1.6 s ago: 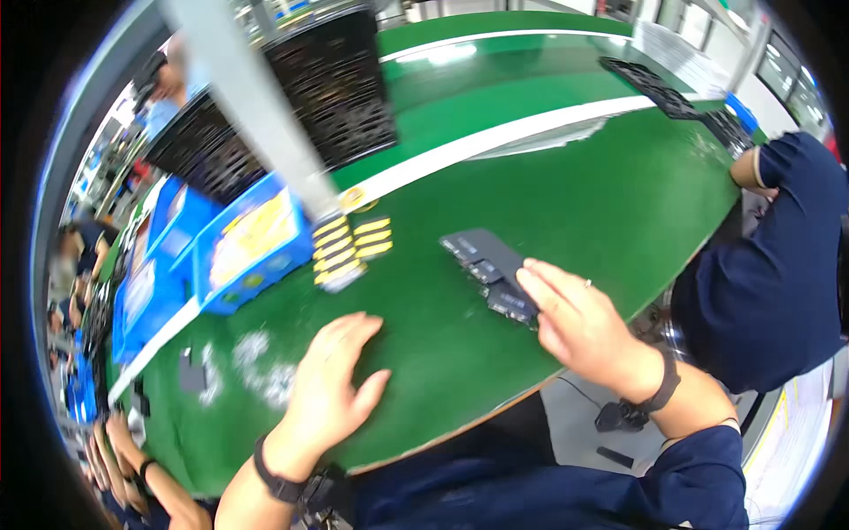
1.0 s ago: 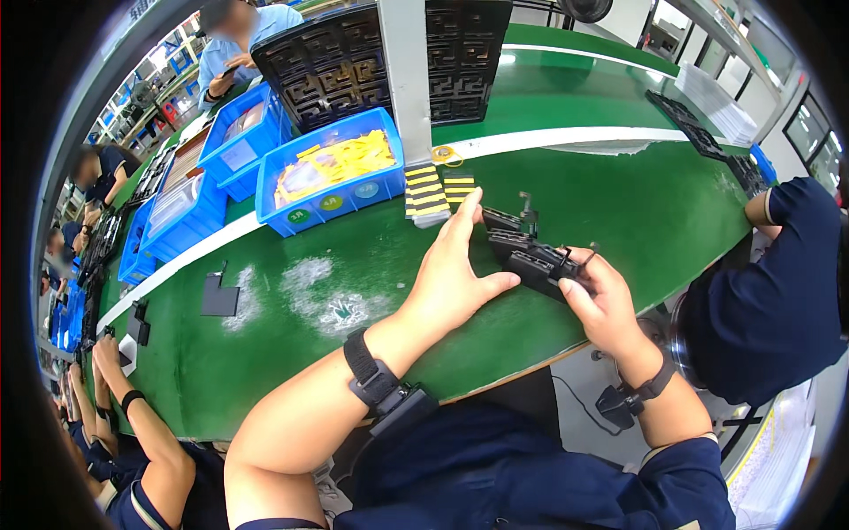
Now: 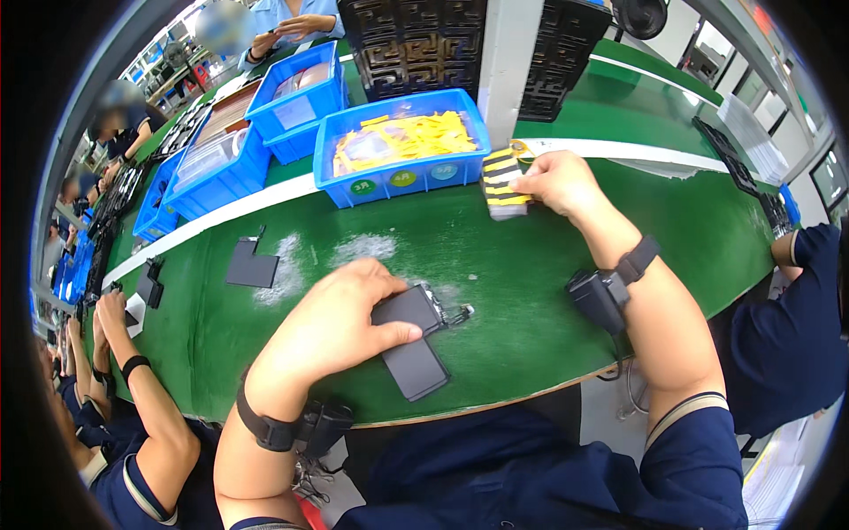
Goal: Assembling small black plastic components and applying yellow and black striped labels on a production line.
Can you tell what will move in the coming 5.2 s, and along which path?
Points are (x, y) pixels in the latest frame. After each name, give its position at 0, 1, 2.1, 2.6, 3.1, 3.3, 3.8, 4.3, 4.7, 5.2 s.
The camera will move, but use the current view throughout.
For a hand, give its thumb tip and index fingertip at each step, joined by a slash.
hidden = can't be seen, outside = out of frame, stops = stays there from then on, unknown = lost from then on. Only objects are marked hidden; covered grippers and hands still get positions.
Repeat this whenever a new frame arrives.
black L-shaped component: (411, 338) (414, 340) (417, 296) (420, 296) (406, 284) (414, 282) (391, 268) (401, 259) (394, 253) (392, 259)
yellow and black striped label sheet: (504, 182) (441, 164) (447, 226) (447, 228) (420, 270) (460, 205) (446, 259) (453, 188) (437, 201) (437, 165)
left hand: (407, 332)/(401, 288) (363, 269)/(357, 243) (397, 261)/(400, 235) (404, 264)/(406, 236) (391, 253)/(388, 224) (392, 255)/(394, 226) (407, 262)/(396, 205) (385, 245)/(380, 208) (377, 243)/(367, 212) (376, 240)/(372, 208)
right hand: (514, 186)/(531, 190) (440, 185)/(448, 192) (440, 230)/(424, 214) (427, 241)/(423, 220) (437, 233)/(420, 220) (452, 214)/(442, 203) (413, 253)/(411, 243) (430, 221)/(426, 192) (419, 231)/(421, 215) (444, 208)/(437, 129)

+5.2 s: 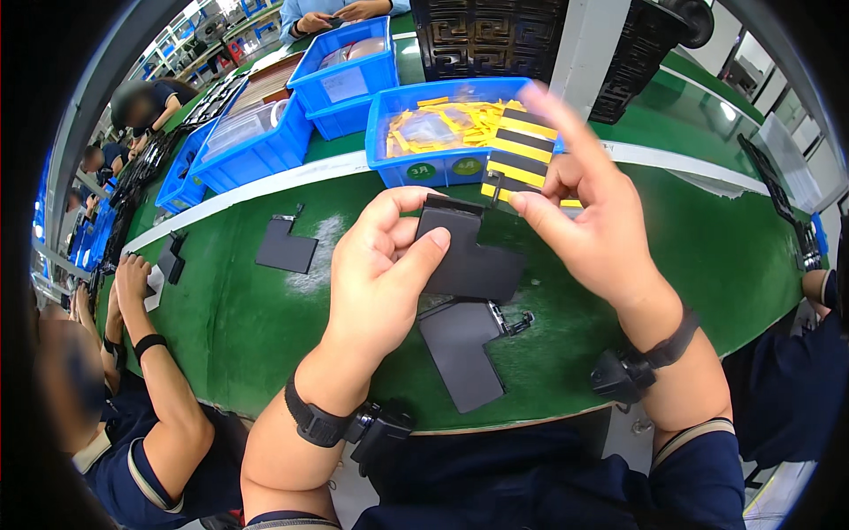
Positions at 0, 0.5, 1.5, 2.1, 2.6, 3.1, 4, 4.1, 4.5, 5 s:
black L-shaped component: (464, 257) (393, 252) (289, 246) stops
black L-shaped component: (459, 347) (459, 347) (459, 347) (459, 347) (474, 314) (476, 297) (482, 300) (484, 300) (477, 285) (468, 276)
yellow and black striped label sheet: (520, 156) (538, 143) (485, 186) (538, 177) (513, 214) (519, 209) (513, 224) (511, 219) (501, 219) (509, 210)
right hand: (520, 205)/(520, 116) (517, 194)/(511, 175) (493, 223)/(500, 138) (523, 186)/(527, 174) (499, 231)/(497, 203) (496, 236)/(491, 213) (502, 229)/(498, 211) (495, 232)/(498, 214) (496, 240)/(504, 219) (509, 244)/(505, 226)

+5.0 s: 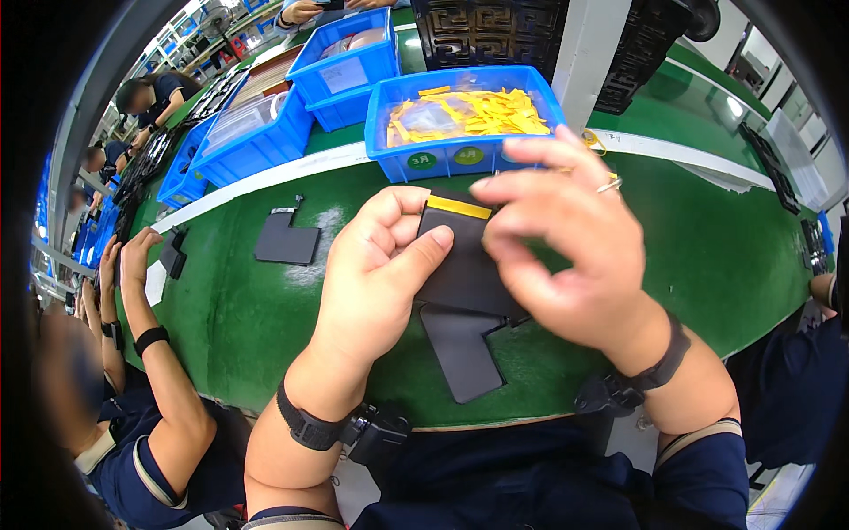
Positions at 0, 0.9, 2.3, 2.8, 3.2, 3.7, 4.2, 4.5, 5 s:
black L-shaped component: (464, 268) (473, 258) (471, 255) (313, 217) (284, 240) stops
black L-shaped component: (460, 348) (460, 348) (460, 348) (460, 348) (460, 348) (460, 348) (472, 297) (475, 294) (483, 294)
yellow and black striped label sheet: (508, 200) (524, 184) (524, 145) (515, 158) (481, 195) (514, 176) (499, 214) (501, 216) (509, 226)
left hand: (447, 234)/(451, 202) (455, 230)/(451, 190) (448, 229)/(443, 191) (291, 190)/(295, 169) (430, 220)/(430, 179) (450, 282)/(440, 229) (468, 259)/(465, 239) (461, 248)/(460, 231) (472, 255)/(471, 231)
right hand: (508, 235)/(502, 216) (499, 209)/(507, 185) (514, 181)/(503, 179) (520, 179)/(512, 124) (487, 223)/(493, 136) (518, 180)/(512, 160) (500, 223)/(491, 201) (502, 225)/(493, 207) (485, 233)/(490, 214)

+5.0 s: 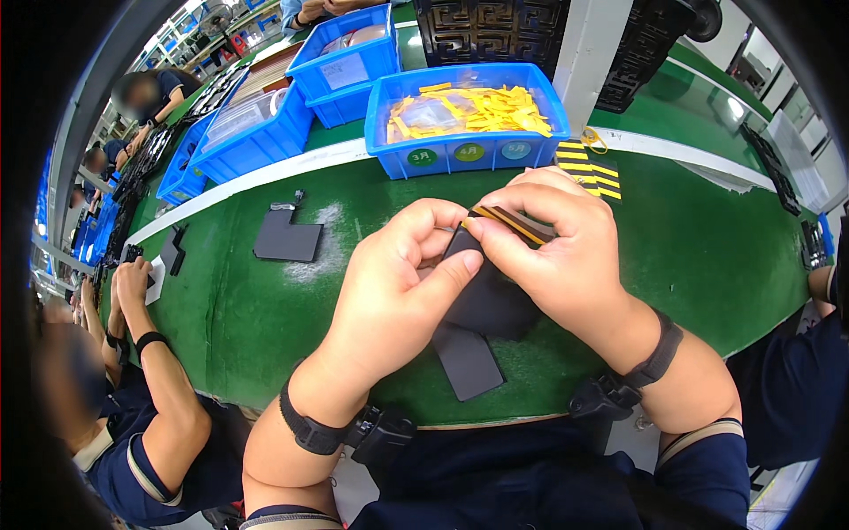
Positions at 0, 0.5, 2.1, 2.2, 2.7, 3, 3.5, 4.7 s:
black L-shaped component: (484, 291) (478, 278) (463, 249) (462, 252) (470, 254) (459, 251) (287, 235) (287, 235)
black L-shaped component: (466, 360) (466, 360) (466, 360) (466, 360) (466, 360) (466, 360) (466, 360) (476, 293)
yellow and black striped label sheet: (511, 224) hidden (532, 135) (526, 141) (510, 148) (502, 154) (473, 198) (484, 220)
left hand: (473, 253)/(472, 228) (456, 240)/(456, 211) (437, 218)/(438, 191) (440, 220)/(443, 191) (445, 221)/(449, 190) (430, 213)/(436, 185) (400, 207)/(399, 161) (466, 253)/(465, 232)
right hand: (487, 231)/(491, 212) (523, 205)/(526, 194) (548, 130)/(541, 108) (529, 152)/(517, 110) (514, 181)/(504, 171) (513, 185)/(500, 175) (494, 211)/(486, 139) (498, 221)/(493, 204)

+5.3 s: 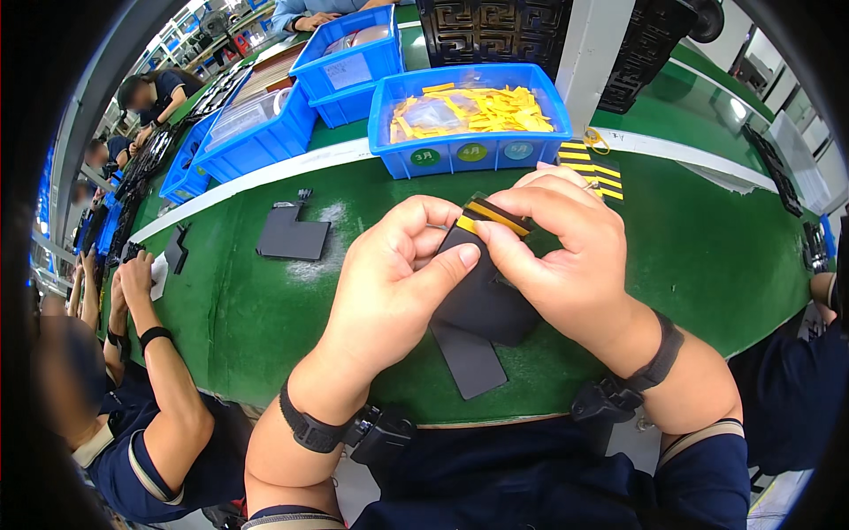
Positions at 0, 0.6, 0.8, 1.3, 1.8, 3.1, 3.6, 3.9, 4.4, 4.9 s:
black L-shaped component: (482, 291) (476, 278) (461, 267) (475, 275) (470, 254) (470, 250) (314, 213) (276, 240) stops
black L-shaped component: (468, 360) (468, 360) (468, 360) (468, 360) (468, 360) (468, 360) (468, 360) (468, 360) (468, 360) (489, 341)
yellow and black striped label sheet: (495, 216) (498, 177) (490, 186) (462, 216) (497, 187) (502, 157) (497, 176) (464, 218) (499, 188) (483, 215)
left hand: (476, 251)/(472, 227) (451, 237)/(455, 210) (442, 227)/(447, 196) (464, 242)/(461, 189) (455, 225)/(453, 190) (447, 219)/(444, 188) (283, 175)/(291, 154) (411, 211)/(407, 165) (417, 242)/(412, 225) (494, 331)/(494, 271)
right hand: (497, 228)/(496, 207) (524, 209)/(523, 196) (501, 242)/(492, 238) (492, 230)/(494, 218) (501, 199)/(509, 187) (513, 178)/(493, 172) (523, 180)/(507, 133) (487, 218)/(466, 203) (513, 187)/(509, 181) (499, 211)/(490, 199)

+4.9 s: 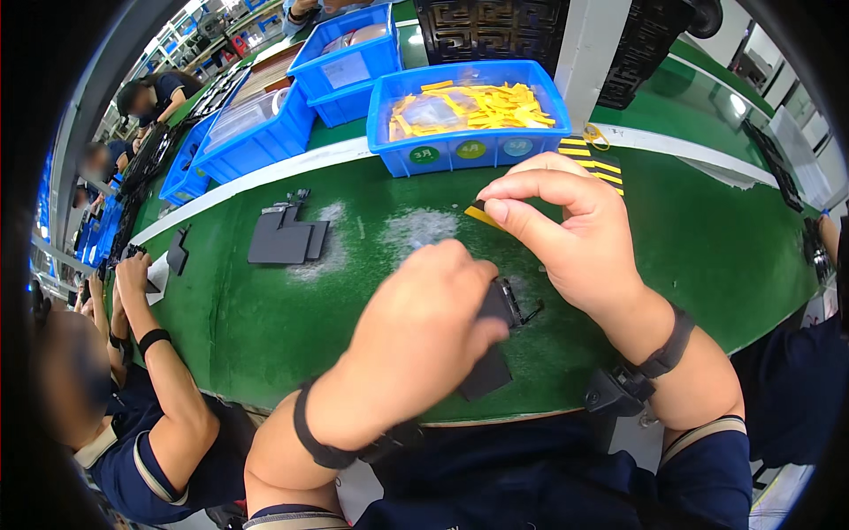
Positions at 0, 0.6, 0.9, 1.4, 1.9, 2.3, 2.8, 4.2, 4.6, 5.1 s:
black L-shaped component: (488, 338) (478, 293) (481, 293) (475, 285) (470, 266) (481, 272) (473, 253) (469, 251) (366, 220) (273, 240)
yellow and black striped label sheet: (482, 212) (485, 234) (477, 229) hidden hidden hidden hidden hidden hidden hidden
left hand: (495, 328)/(493, 269) (467, 249)/(460, 235) (469, 248)/(461, 234) (466, 250)/(462, 226) (453, 233)/(447, 208) (467, 242)/(457, 194) (456, 226)/(453, 194) (447, 215)/(447, 189) (332, 170)/(343, 156) (419, 223)/(423, 204)
right hand: (497, 208)/(488, 196) (493, 220)/(485, 207) (493, 221)/(488, 208) (492, 230)/(493, 212) (511, 211)/(514, 204) (482, 242)/(483, 231) (501, 201)/(504, 196) (508, 171)/(494, 169) (507, 188)/(501, 177) (522, 208)/(522, 207)

